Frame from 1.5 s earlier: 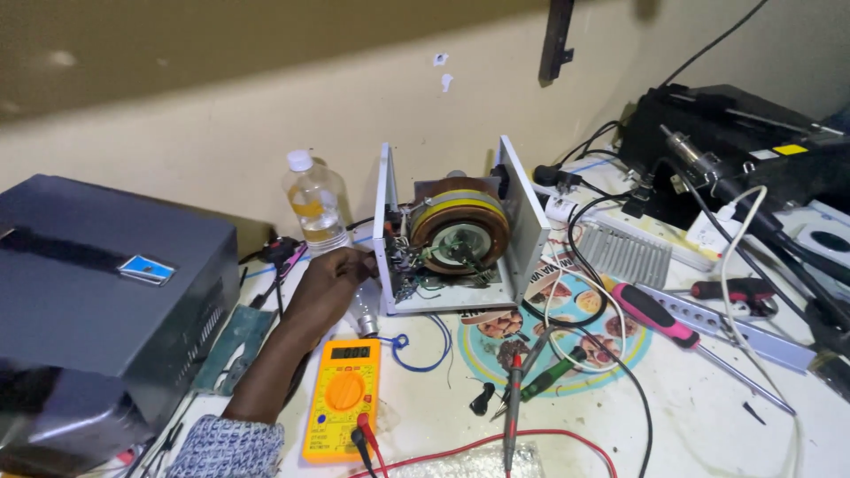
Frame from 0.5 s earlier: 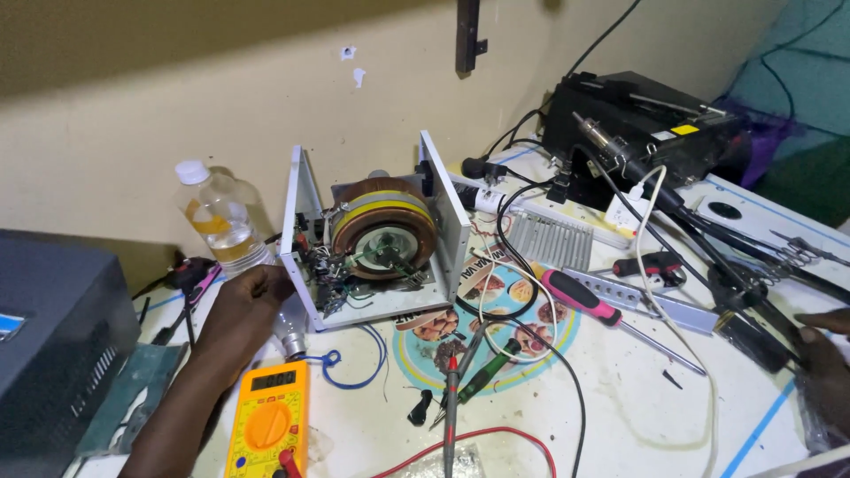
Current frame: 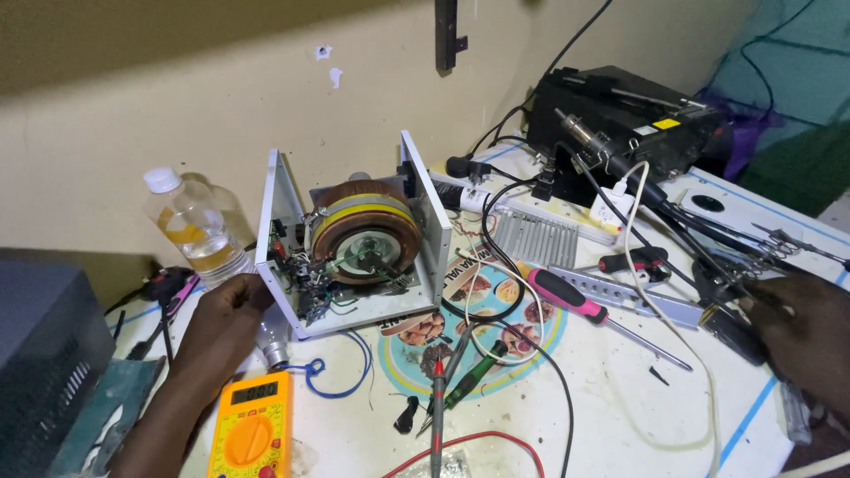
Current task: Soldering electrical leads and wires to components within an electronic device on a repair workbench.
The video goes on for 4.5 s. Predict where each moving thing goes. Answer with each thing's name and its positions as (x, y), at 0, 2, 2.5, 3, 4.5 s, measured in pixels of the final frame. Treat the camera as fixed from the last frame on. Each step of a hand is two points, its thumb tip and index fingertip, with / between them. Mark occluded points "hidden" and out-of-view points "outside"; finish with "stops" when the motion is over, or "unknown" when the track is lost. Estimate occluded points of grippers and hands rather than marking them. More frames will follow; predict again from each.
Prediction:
soldering iron with translucent handle: (826, 254) hidden hidden outside (821, 364)
left hand: (271, 282)/(283, 291) (266, 274)/(279, 290) (197, 254)/(203, 252) (712, 316)/(717, 279) (694, 288)/(691, 270)

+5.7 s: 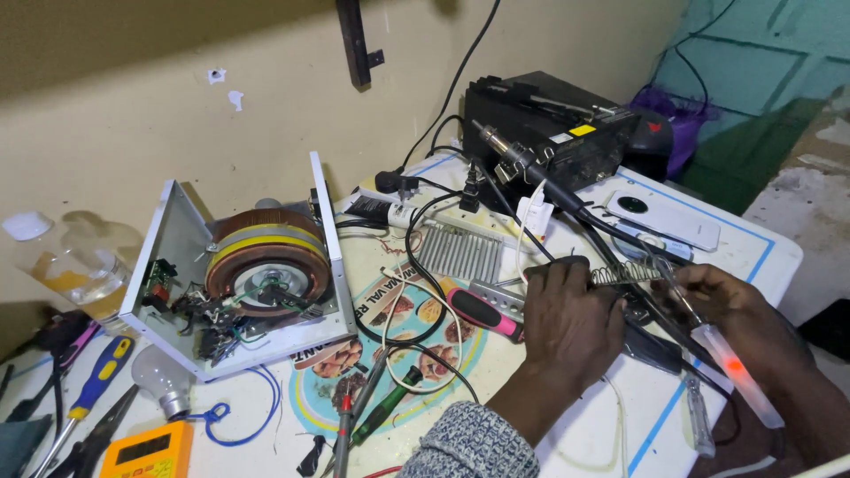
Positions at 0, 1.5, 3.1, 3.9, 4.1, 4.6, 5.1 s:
soldering iron with translucent handle: (717, 348) (727, 333) hidden hidden hidden hidden hidden
small black fuse holder cap: hidden hidden (285, 394) (259, 351) (260, 353) (257, 363) (244, 361)
left hand: (623, 303)/(611, 299) (619, 307)/(620, 300) (268, 405)/(289, 378) (242, 365)/(257, 337) (248, 368)/(262, 342) (250, 376)/(258, 350) (218, 371)/(233, 343)
right hand: (672, 292)/(667, 290) (718, 357)/(741, 324) (461, 279)/(454, 258) (269, 353)/(274, 331) (267, 359)/(271, 344) (260, 372)/(266, 351) (273, 370)/(268, 339)

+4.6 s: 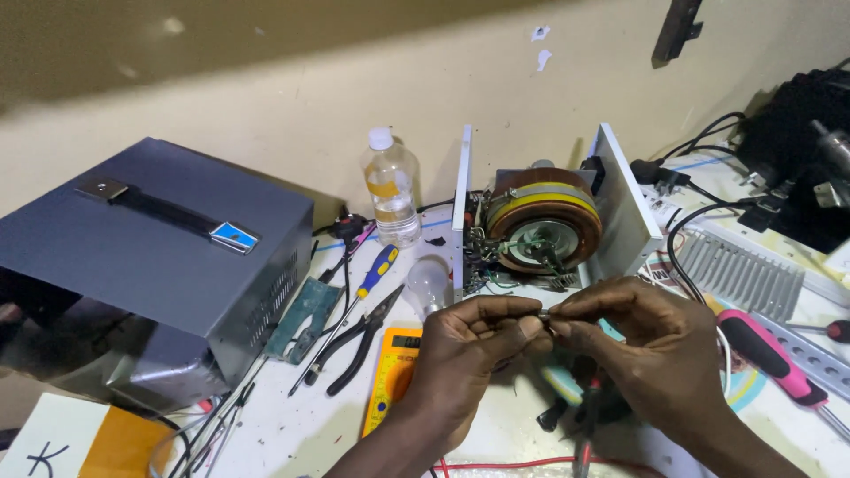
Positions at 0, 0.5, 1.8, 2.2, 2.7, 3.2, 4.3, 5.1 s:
left hand: (536, 327)/(537, 306) (518, 313)/(525, 292) (451, 249)/(450, 241) (445, 252)/(445, 238) (441, 253)/(450, 234) (439, 252)/(447, 241) (445, 255)/(450, 239) (451, 244)/(444, 220)

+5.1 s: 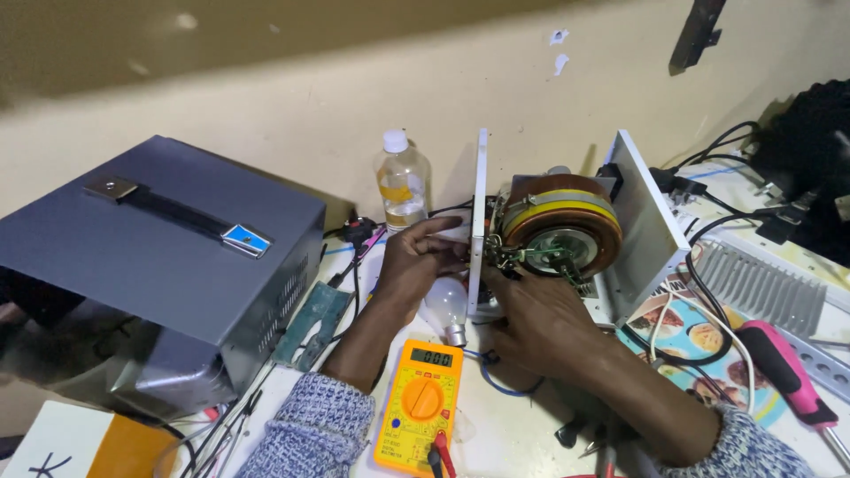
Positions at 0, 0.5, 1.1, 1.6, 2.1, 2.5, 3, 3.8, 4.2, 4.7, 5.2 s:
red multimeter probe: (610, 461) (610, 461) (610, 461) (610, 461) (610, 461) (610, 468) (630, 360) (688, 392) (698, 380) (679, 392) (668, 389)
black multimeter probe: hidden hidden hidden hidden hidden hidden (618, 389) (598, 389) (604, 332) (575, 342) (573, 342)
left hand: (470, 251)/(462, 226) (469, 252)/(467, 236) (472, 258)/(465, 251) (466, 271)/(468, 265) (464, 267)/(472, 258) (429, 256)/(443, 245) outside/(566, 468) (484, 391)/(482, 381) (431, 389)/(432, 392) (433, 423)/(427, 417) (397, 413)/(435, 431)
right hand: (497, 331)/(486, 274) (496, 330)/(485, 275) (495, 331)/(482, 279) (500, 328)/(483, 270) (497, 329)/(478, 269) (622, 414)/(573, 430) (653, 353)/(634, 338) (633, 391)/(621, 368) (636, 370)/(656, 382) (613, 386)/(629, 397) (606, 384)/(624, 396)

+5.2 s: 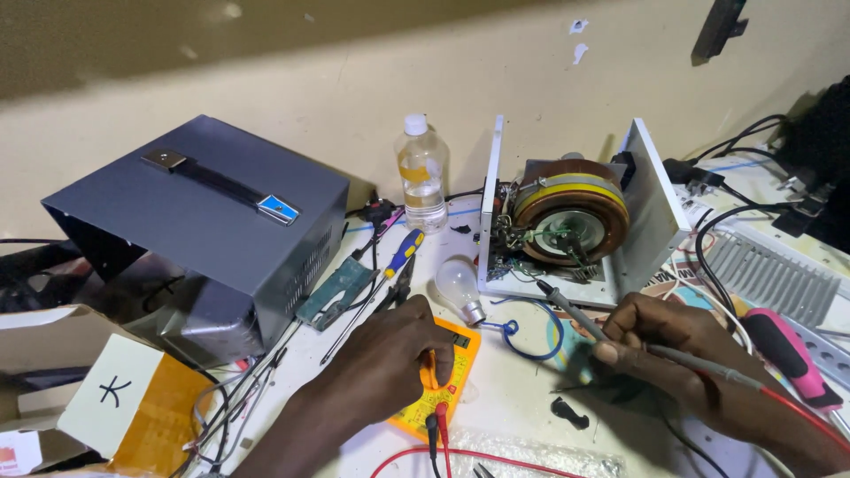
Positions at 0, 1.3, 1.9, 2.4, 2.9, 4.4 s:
red multimeter probe: (657, 352) (630, 352) (595, 362) (591, 354) (575, 334) (554, 287)
black multimeter probe: (574, 312) (485, 312) (478, 313) (474, 313) (460, 290) (464, 240)
left hand: (405, 366)/(439, 382) (503, 311)/(516, 303) (496, 311)/(509, 306) (491, 309)/(503, 307) (482, 290)/(486, 284) (463, 242)/(479, 237)
right hand: (601, 349)/(619, 362) (587, 337)/(594, 334) (561, 344)/(557, 333) (555, 341)/(551, 329) (544, 323)/(536, 307) (532, 282)/(529, 268)

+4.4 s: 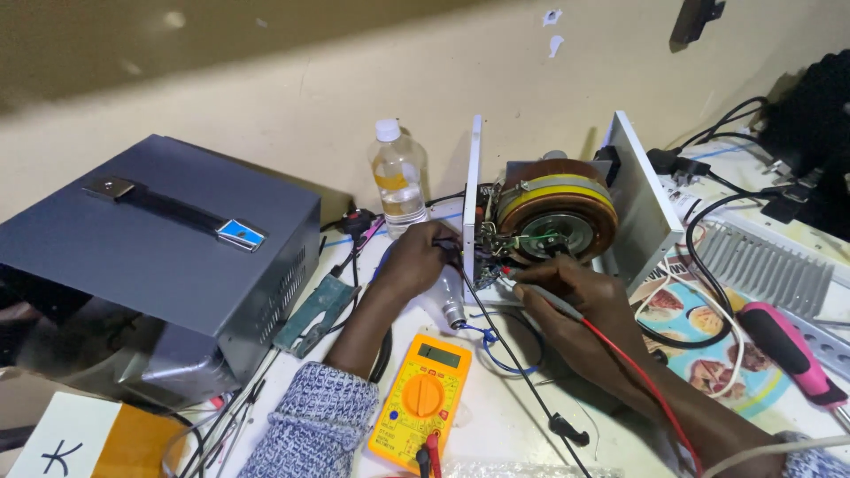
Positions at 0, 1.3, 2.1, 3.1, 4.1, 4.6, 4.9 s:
red multimeter probe: (545, 295) (553, 294) (552, 293) (549, 291) (523, 318) (518, 309) (528, 300)
black multimeter probe: (449, 248) (392, 257) (475, 306) (476, 306) (478, 321) stops
left hand: (447, 250)/(464, 244) (399, 254)/(415, 239) (486, 298)/(494, 285) (481, 299)/(495, 281) (455, 309)/(474, 309) (478, 317)/(484, 300) (478, 307)/(492, 294)
right hand: (522, 293)/(517, 277) (534, 290)/(521, 278) (529, 289)/(521, 280) (527, 289)/(521, 278) (525, 310)/(509, 283) (509, 299)/(507, 277) (508, 293)/(510, 273)

